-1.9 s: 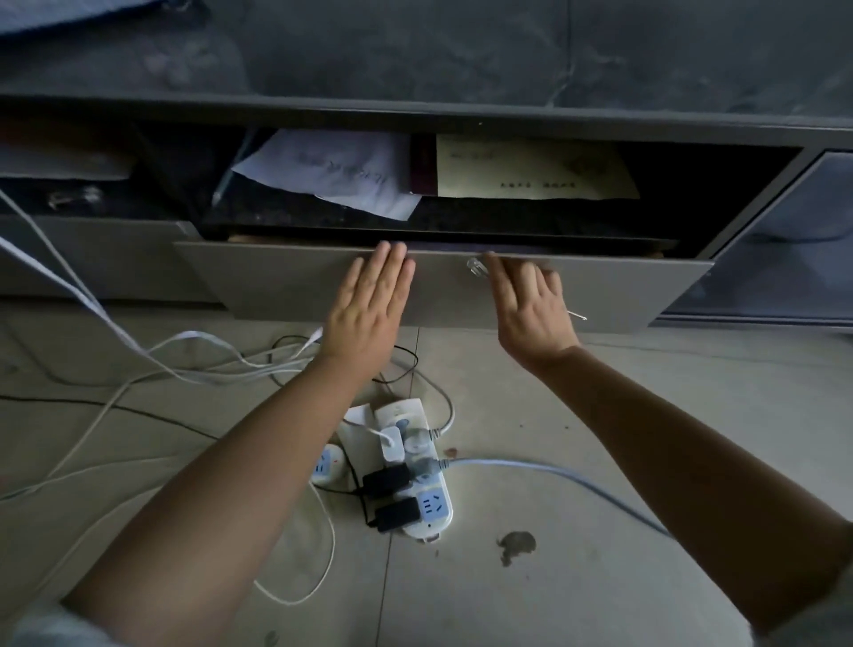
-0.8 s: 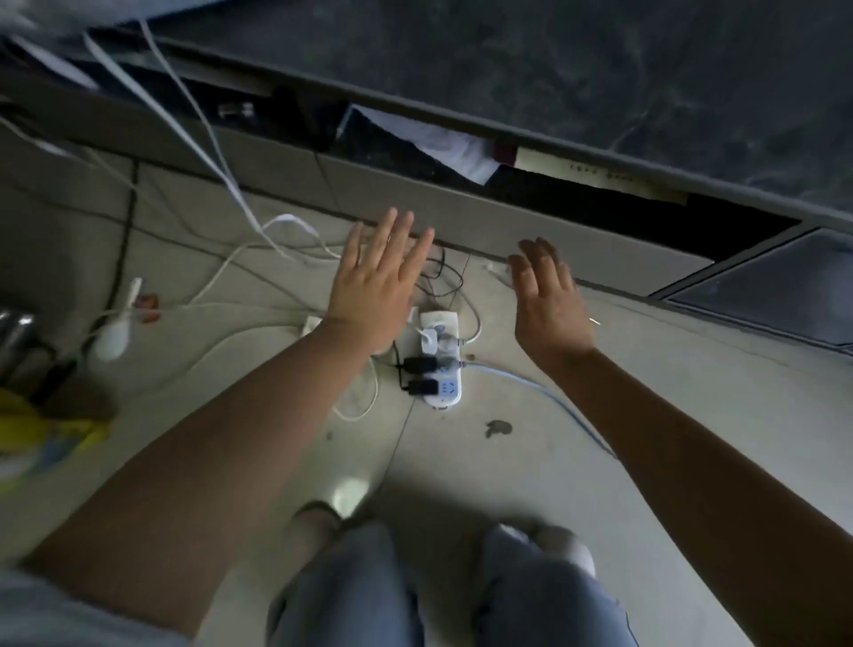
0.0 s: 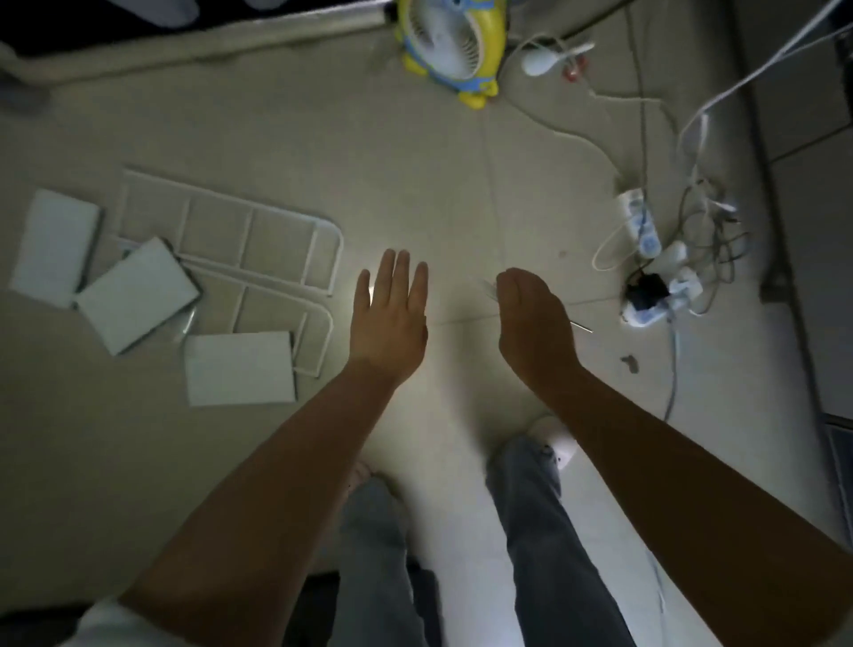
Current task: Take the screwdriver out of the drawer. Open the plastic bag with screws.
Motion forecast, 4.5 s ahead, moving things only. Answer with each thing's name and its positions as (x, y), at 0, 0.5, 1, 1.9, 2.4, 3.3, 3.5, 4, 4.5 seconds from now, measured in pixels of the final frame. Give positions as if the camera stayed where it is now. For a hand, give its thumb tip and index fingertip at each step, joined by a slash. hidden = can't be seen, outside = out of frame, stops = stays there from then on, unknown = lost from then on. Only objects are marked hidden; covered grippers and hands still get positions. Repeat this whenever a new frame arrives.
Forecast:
clear-handled screwdriver: (538, 308) (183, 358) (27, 287) (169, 374) (238, 407) (245, 416) stops
white wooden board: (137, 295) (137, 295) (137, 295) (137, 295) (137, 295) (137, 295) (137, 295) (142, 304) (147, 311)
left hand: (421, 310)/(416, 251) (148, 376)/(129, 331) (4, 332)/outside (128, 335)/(143, 315) (199, 357)/(208, 340) (208, 354)/(218, 348) (193, 334)/(202, 324) (149, 302)/(144, 282) (124, 306)/(115, 283)
right hand: (519, 304)/(504, 300) (232, 374)/(214, 353) (79, 293)/(83, 276) (193, 377)/(205, 368) (254, 403)/(270, 402) (299, 406)/(317, 403) (262, 372)/(273, 361) (187, 315)/(205, 313) (181, 323)/(196, 317)

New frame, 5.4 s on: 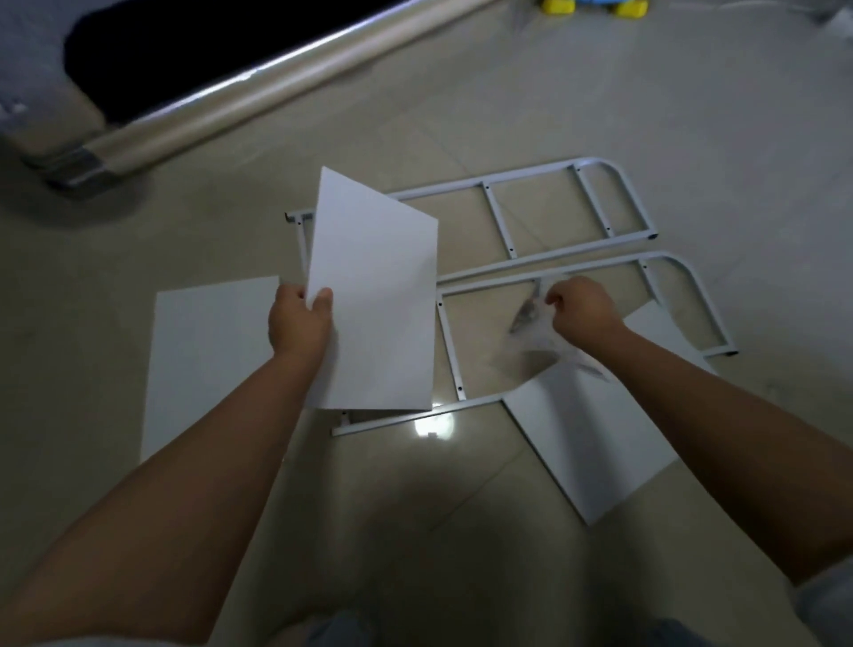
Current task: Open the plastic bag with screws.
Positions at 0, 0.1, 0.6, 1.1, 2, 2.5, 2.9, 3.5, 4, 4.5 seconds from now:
clear plastic zip bag: (546, 331) (569, 324) (760, 368) (758, 356) (702, 330) (662, 319) (713, 297) (687, 295) (642, 281) (718, 229)
white wooden board: (375, 296) (405, 298) (587, 345) (580, 368) (566, 367) stops
bunch of black screws: (524, 316) (540, 307) (708, 366) (723, 382) (641, 374) (593, 362) (605, 337) (588, 346) (575, 352) (658, 316)
left hand: (319, 284)/(299, 288) (353, 282)/(336, 285) (563, 304)/(543, 305) (590, 331)/(562, 312) (617, 341)/(599, 340) (542, 285)/(550, 293) (570, 266)/(567, 280) (608, 342)/(589, 319) (534, 293)/(553, 306) (626, 274)/(638, 271)
right hand: (558, 306)/(549, 296) (592, 307)/(580, 300) (756, 352)/(746, 345) (704, 332)/(719, 351) (645, 283)/(640, 308) (639, 333)/(667, 341) (670, 310)/(685, 308) (663, 277)/(667, 278) (628, 272)/(618, 278) (691, 302)/(720, 296)

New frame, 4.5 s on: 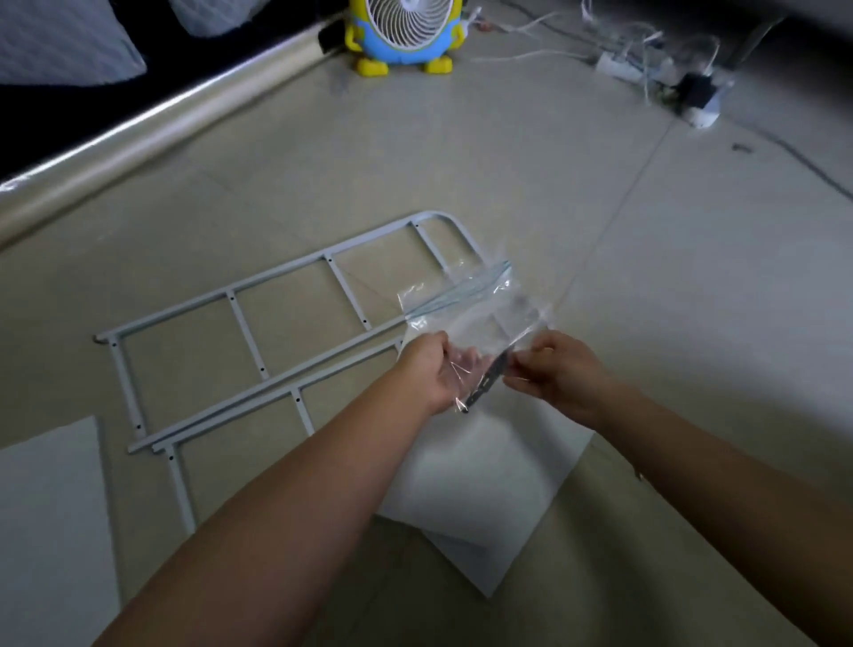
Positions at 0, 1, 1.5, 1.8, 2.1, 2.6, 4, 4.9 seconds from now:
clear plastic zip bag: (473, 331) (615, 325) (613, 287) (616, 280) (631, 276) (627, 275) (574, 297) (586, 288)
bunch of black screws: (486, 379) (601, 332) (595, 304) (593, 300) (600, 294) (589, 289) (571, 305) (569, 302)
left hand: (452, 342)/(455, 344) (616, 324)/(598, 324) (596, 299)/(597, 297) (586, 297)/(597, 289) (597, 279)/(606, 267) (587, 269)/(604, 260) (520, 266)/(498, 284) (587, 315)/(575, 309)
right hand: (514, 356)/(532, 349) (641, 309)/(648, 311) (649, 273)/(653, 268) (651, 260)/(643, 250) (661, 249)/(654, 245) (657, 242)/(653, 241) (598, 282)/(611, 292) (588, 310)/(596, 315)

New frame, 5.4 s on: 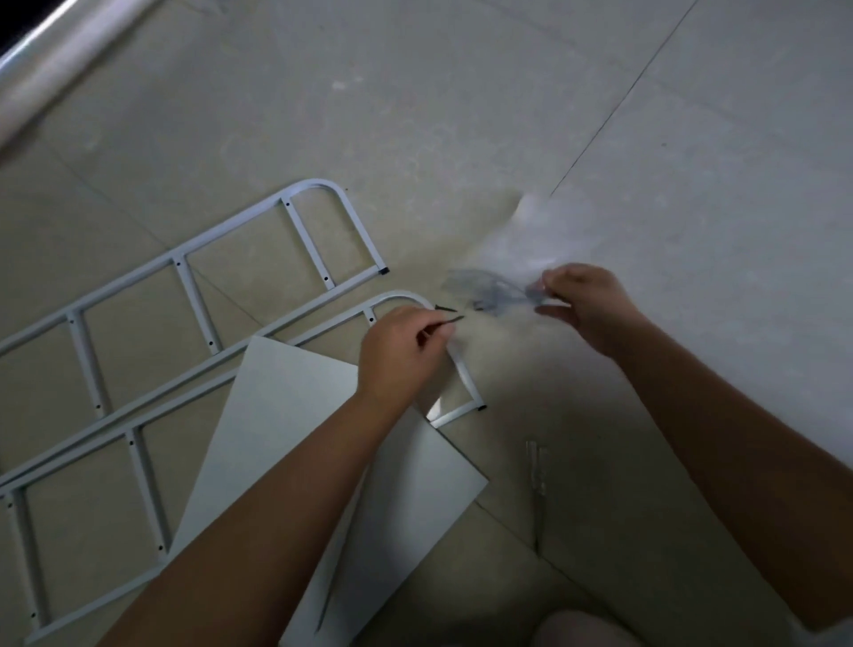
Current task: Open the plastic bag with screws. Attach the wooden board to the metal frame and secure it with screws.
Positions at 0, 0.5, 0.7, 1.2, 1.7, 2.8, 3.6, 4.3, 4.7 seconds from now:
clear plastic zip bag: (513, 260) (605, 256) (614, 245) (629, 179) (399, 258) outside stops
white wooden board: (273, 474) (273, 474) (273, 474) (273, 474) (273, 474) (273, 474) (273, 474) (238, 477) (159, 451)
white wooden board: (404, 504) (404, 504) (404, 504) (404, 504) (404, 504) (404, 504) (404, 504) (404, 504) (385, 513)
left hand: (449, 320)/(444, 321) (475, 326)/(480, 330) (471, 323)/(477, 331) (467, 318)/(459, 322) (357, 247)/(319, 270) outside (169, 426)/(169, 394) (194, 410)/(204, 435) (75, 395)/(113, 416)
right hand: (540, 273)/(540, 283) (623, 312)/(623, 309) (646, 306)/(638, 303) (617, 217)/(618, 219) (432, 261)/(424, 262) (107, 380)/(136, 375) (217, 422)/(220, 368) (299, 358)/(311, 321) (348, 428)/(376, 375)

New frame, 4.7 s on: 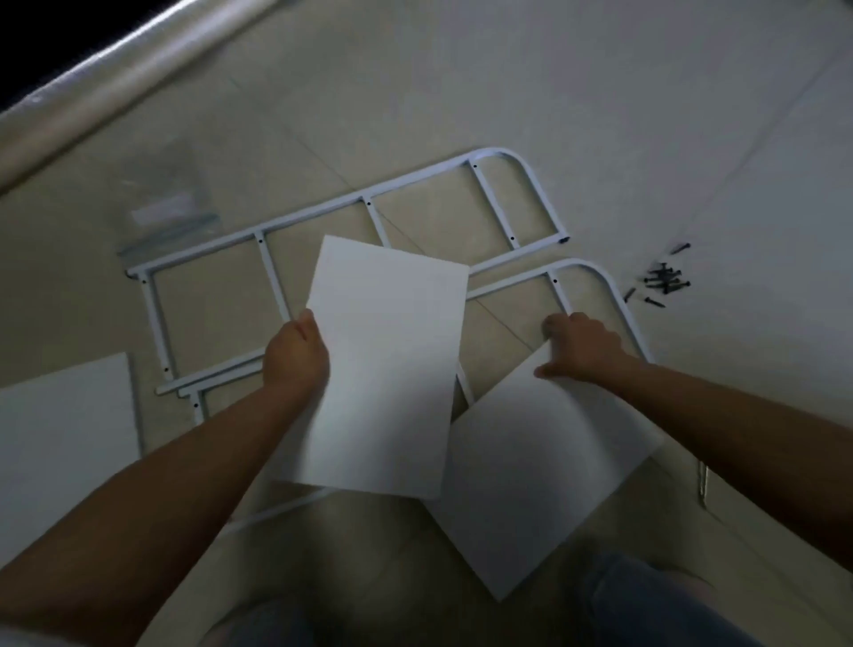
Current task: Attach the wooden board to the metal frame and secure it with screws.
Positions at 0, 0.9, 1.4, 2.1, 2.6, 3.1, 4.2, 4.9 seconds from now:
white wooden board: (377, 367) (488, 274) (491, 300) (508, 310) (448, 326) (301, 342) (235, 348) (27, 135)
white wooden board: (536, 460) (609, 174) (680, 168) (658, 174) stops
white metal ladder frame: (433, 380) (433, 380) (433, 380) (433, 380) (433, 380) (433, 380) (430, 374) (388, 285)
left hand: (302, 304)/(307, 334) (394, 224)/(397, 253) (406, 254)/(402, 278) (415, 274)/(422, 298) (393, 288)/(374, 310) (253, 303)/(233, 312) (190, 303)/(187, 323) outside
right hand: (530, 374)/(549, 331) (685, 206)/(703, 205) (692, 233)/(693, 234) (558, 271)/(549, 288) (499, 284)/(498, 308) (458, 352)/(471, 340) (453, 430)/(449, 407) (337, 252)/(414, 234)

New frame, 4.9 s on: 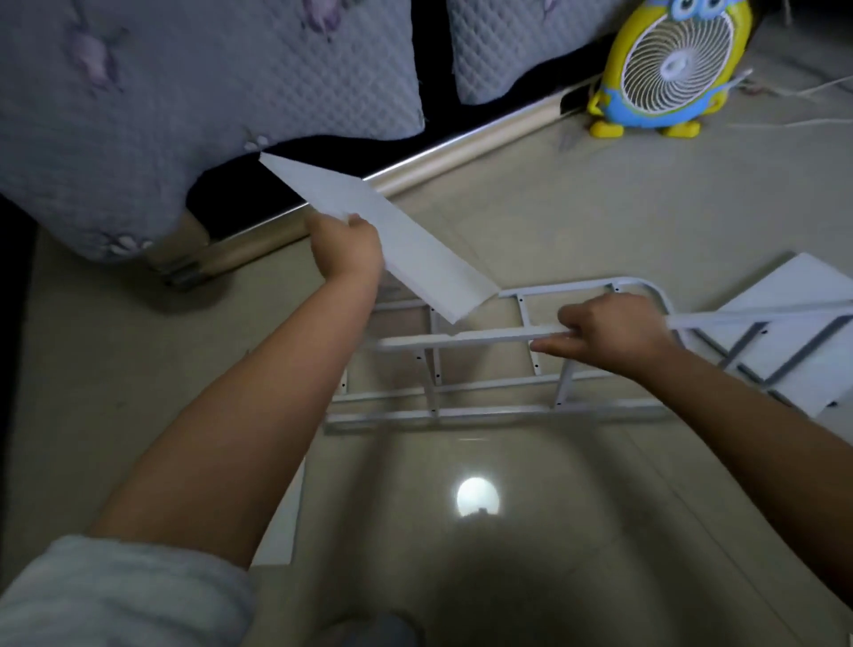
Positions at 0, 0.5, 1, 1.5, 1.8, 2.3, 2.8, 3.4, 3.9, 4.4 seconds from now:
white wooden board: (386, 240) (429, 278) (462, 299) (508, 307) (500, 323) (469, 184) (420, 224) (551, 354) (554, 351) (537, 340)
white metal ladder frame: (566, 367) (569, 372) (577, 370) (588, 362) (587, 339) (688, 335) (701, 279) (677, 271) (642, 337) (588, 295)
left hand: (347, 213)/(323, 207) (369, 242)/(356, 222) (404, 268)/(400, 256) (485, 223)/(478, 241) (476, 253)/(436, 243) (446, 149)/(435, 134) (421, 152)/(408, 135) (570, 281)/(559, 267) (498, 347)/(491, 355) (475, 327)/(464, 337)
right hand: (527, 336)/(588, 335) (551, 354)/(616, 343) (580, 383)/(595, 357) (601, 351)/(613, 334) (552, 315)/(560, 290) (690, 270)/(768, 289) (792, 202)/(795, 277) (770, 210)/(777, 274) (688, 260)/(708, 311) (620, 222)/(639, 260)

